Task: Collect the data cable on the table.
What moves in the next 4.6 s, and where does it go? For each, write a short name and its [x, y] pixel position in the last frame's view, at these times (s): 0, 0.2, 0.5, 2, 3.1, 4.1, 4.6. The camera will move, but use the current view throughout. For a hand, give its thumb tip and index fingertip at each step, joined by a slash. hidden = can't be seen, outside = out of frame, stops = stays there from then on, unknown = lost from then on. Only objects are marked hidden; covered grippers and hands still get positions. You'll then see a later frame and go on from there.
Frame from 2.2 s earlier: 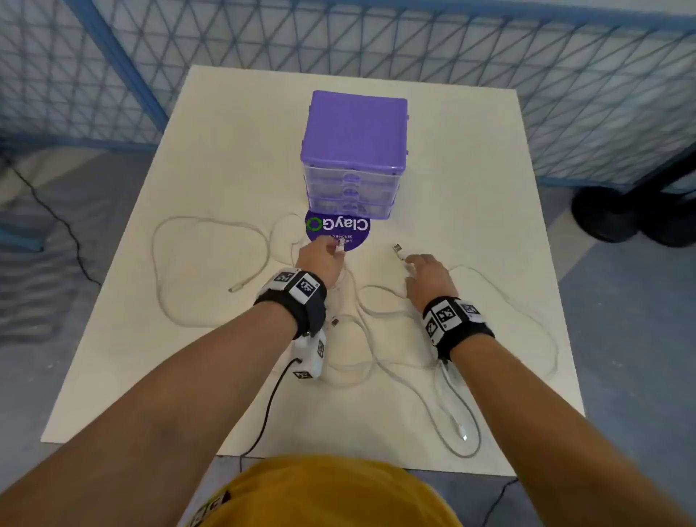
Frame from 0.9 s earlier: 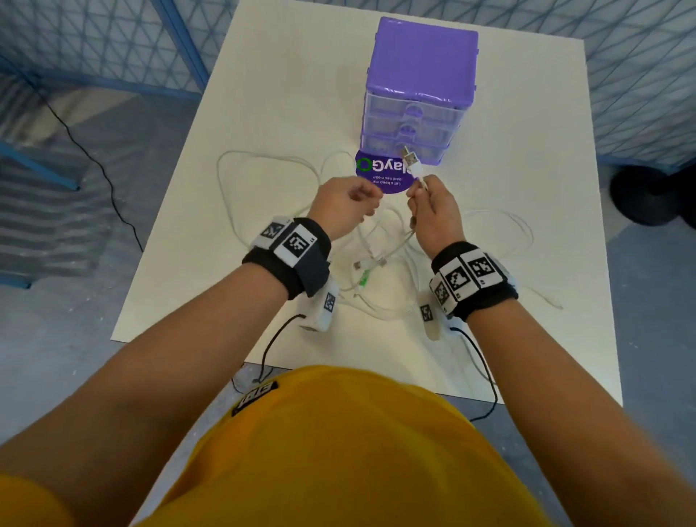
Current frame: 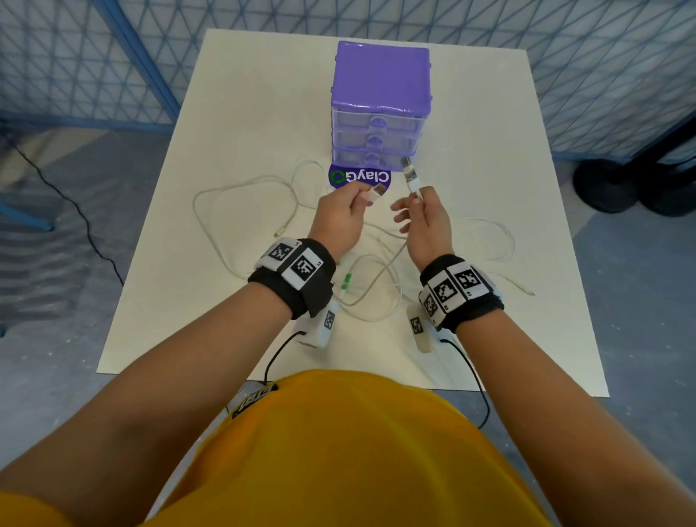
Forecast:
bunch of white data cables: [381, 244] [384, 239] [384, 243] [385, 252] [396, 260] [388, 266] [392, 245]
left hand: [361, 191]/[368, 192] [373, 182]/[387, 185] [370, 190]/[378, 186] [342, 216]/[363, 186] [389, 223]/[391, 225] [302, 224]/[307, 222] [395, 192]/[400, 187]
right hand: [416, 201]/[406, 203] [398, 199]/[386, 204] [405, 199]/[397, 206] [415, 215]/[401, 221] [419, 207]/[415, 217] [417, 233]/[416, 241] [402, 221]/[394, 225]

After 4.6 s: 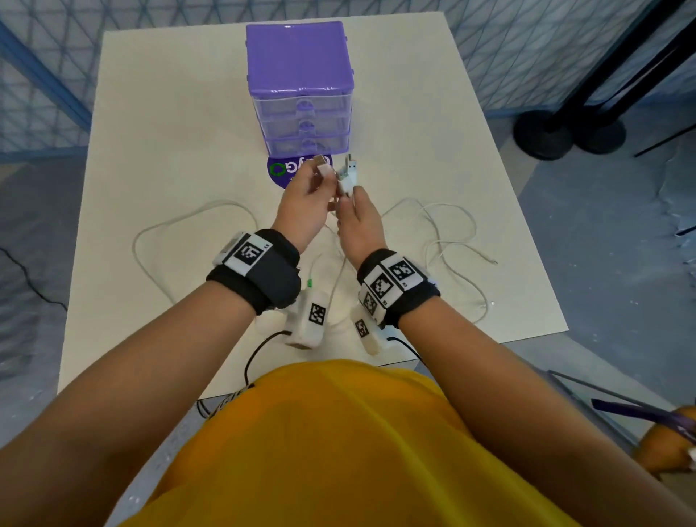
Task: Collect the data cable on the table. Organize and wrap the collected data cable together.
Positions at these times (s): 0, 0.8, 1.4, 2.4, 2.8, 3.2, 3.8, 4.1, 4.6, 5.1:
bunch of white data cables: [339, 228] [325, 216] [308, 223] [271, 236] [284, 226] [281, 220] [275, 182] [291, 173] [307, 169] [299, 149]
left hand: [330, 174]/[335, 168] [303, 163]/[317, 175] [293, 171]/[298, 185] [247, 188]/[264, 182] [263, 184]/[295, 199] [232, 148]/[265, 176] [194, 135]/[205, 144] [218, 132]/[239, 148] [293, 141]/[315, 151] [224, 112]/[236, 123]
right hand: [344, 202]/[337, 207] [335, 228]/[333, 220] [309, 230]/[319, 211] [276, 204]/[276, 183] [279, 176]/[270, 173] [268, 218]/[268, 229] [319, 202]/[325, 211] [318, 199]/[322, 206] [311, 186]/[312, 174] [352, 173]/[356, 176]

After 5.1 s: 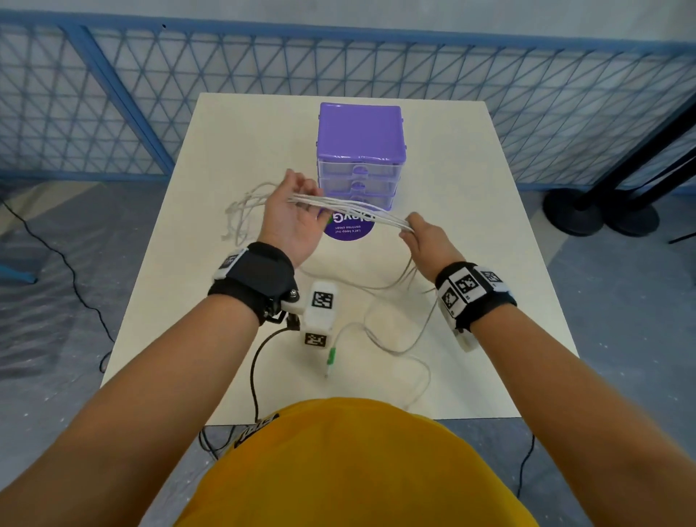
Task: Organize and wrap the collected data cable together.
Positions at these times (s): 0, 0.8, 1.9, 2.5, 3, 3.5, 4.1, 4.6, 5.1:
bunch of white data cables: [357, 209] [377, 215] [374, 159] [397, 189] [386, 155] [361, 175] [351, 174] [370, 175] [356, 171]
left hand: [301, 173]/[312, 184] [299, 158]/[314, 180] [353, 188]/[357, 163] [364, 199]/[362, 213] [343, 208]/[339, 218] [342, 186]/[338, 203] [341, 172]/[338, 177] [309, 134]/[305, 166] [357, 172]/[350, 184]
right hand: [399, 233]/[401, 235] [426, 253]/[430, 230] [415, 165]/[414, 185] [447, 200]/[442, 143] [450, 140]/[440, 153] [382, 197]/[368, 121] [360, 187]/[347, 145] [434, 210]/[418, 177] [369, 171]/[370, 176]

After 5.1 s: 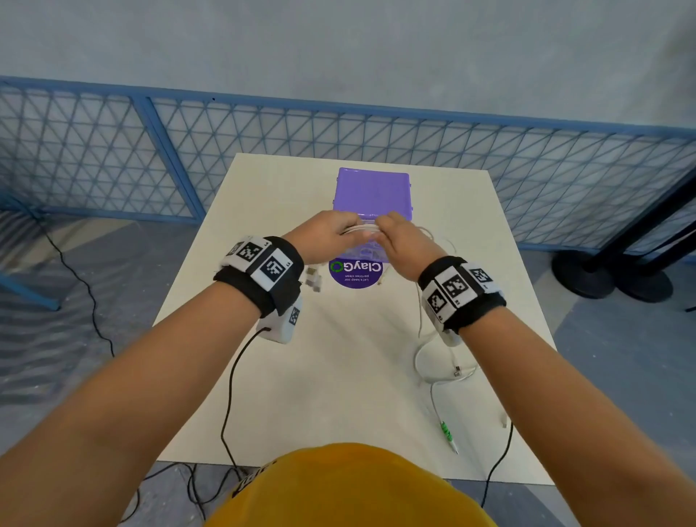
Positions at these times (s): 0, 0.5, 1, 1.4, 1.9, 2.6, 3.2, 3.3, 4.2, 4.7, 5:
bunch of white data cables: [365, 229] [377, 244] [389, 230] [386, 226] [391, 212] [393, 217] [389, 221] [388, 225] [393, 230] [398, 223] [398, 222]
left hand: [366, 230]/[359, 240] [377, 232]/[384, 244] [357, 213]/[373, 218] [354, 207]/[366, 210] [351, 185]/[363, 195] [360, 190]/[373, 197] [375, 211]/[379, 212] [373, 217]/[379, 217] [377, 232]/[382, 233] [378, 216]/[384, 216] [375, 208]/[378, 212]
right hand: [377, 230]/[378, 234] [379, 237]/[376, 228] [402, 226]/[395, 232] [392, 217]/[383, 221] [406, 203]/[394, 209] [407, 211]/[391, 206] [399, 217]/[386, 217] [396, 222]/[386, 224] [407, 220]/[397, 228] [417, 213]/[410, 220] [416, 214]/[411, 221]

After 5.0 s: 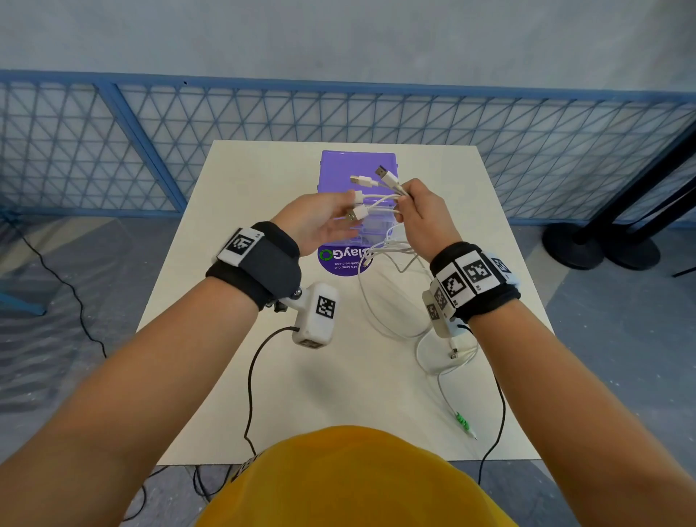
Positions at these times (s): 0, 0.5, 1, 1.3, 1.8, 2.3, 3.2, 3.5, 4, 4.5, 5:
bunch of white data cables: [385, 206] [381, 205] [381, 205] [373, 211] [374, 210] [389, 196] [363, 189] [358, 186] [350, 199] [338, 214] [348, 216]
left hand: [360, 192]/[364, 197] [368, 197]/[367, 183] [353, 182]/[355, 185] [385, 228]/[377, 205] [385, 226]/[371, 232] [383, 175]/[379, 206] [367, 171]/[392, 177] [339, 153]/[364, 156] [326, 148]/[349, 161] [315, 147]/[329, 167] [349, 163]/[348, 213]
right hand: [404, 196]/[399, 204] [393, 203]/[379, 206] [397, 200]/[385, 206] [386, 206]/[371, 210] [385, 207]/[379, 211] [399, 190]/[392, 213] [373, 183]/[360, 174] [379, 188]/[374, 199] [363, 206]/[374, 217] [379, 234]/[382, 241] [364, 199]/[360, 203]

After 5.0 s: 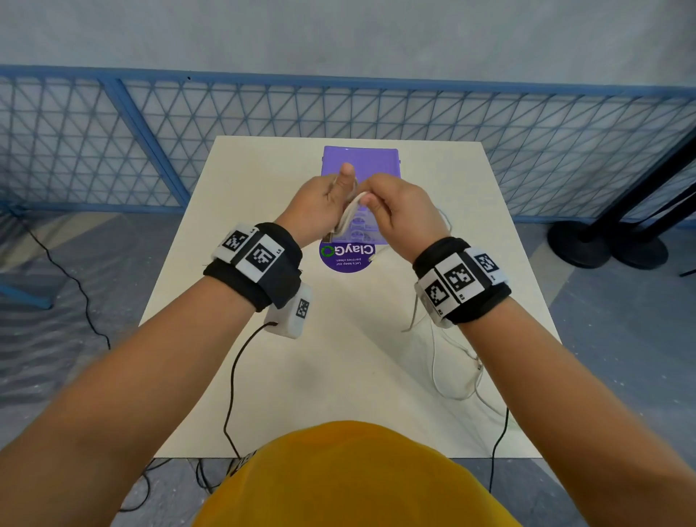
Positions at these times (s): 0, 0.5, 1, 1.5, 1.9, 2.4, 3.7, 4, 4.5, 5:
bunch of white data cables: [348, 212] [353, 213] [359, 218] [365, 195] [360, 192] [350, 197] [365, 233] [367, 237] [374, 213] [365, 210]
left hand: [349, 158]/[347, 209] [380, 232]/[379, 231] [379, 196]/[384, 228] [361, 173]/[387, 187] [372, 175]/[388, 181] [350, 162]/[364, 171] [397, 253]/[386, 245] [383, 258]/[395, 245] [382, 208]/[392, 221] [380, 197]/[391, 204]
right hand: [364, 194]/[360, 198] [367, 184]/[354, 182] [370, 184]/[358, 188] [383, 180]/[390, 193] [374, 191]/[385, 200] [368, 211]/[373, 224] [370, 207]/[368, 190] [379, 203]/[375, 211] [403, 214]/[390, 209] [391, 225]/[384, 190]

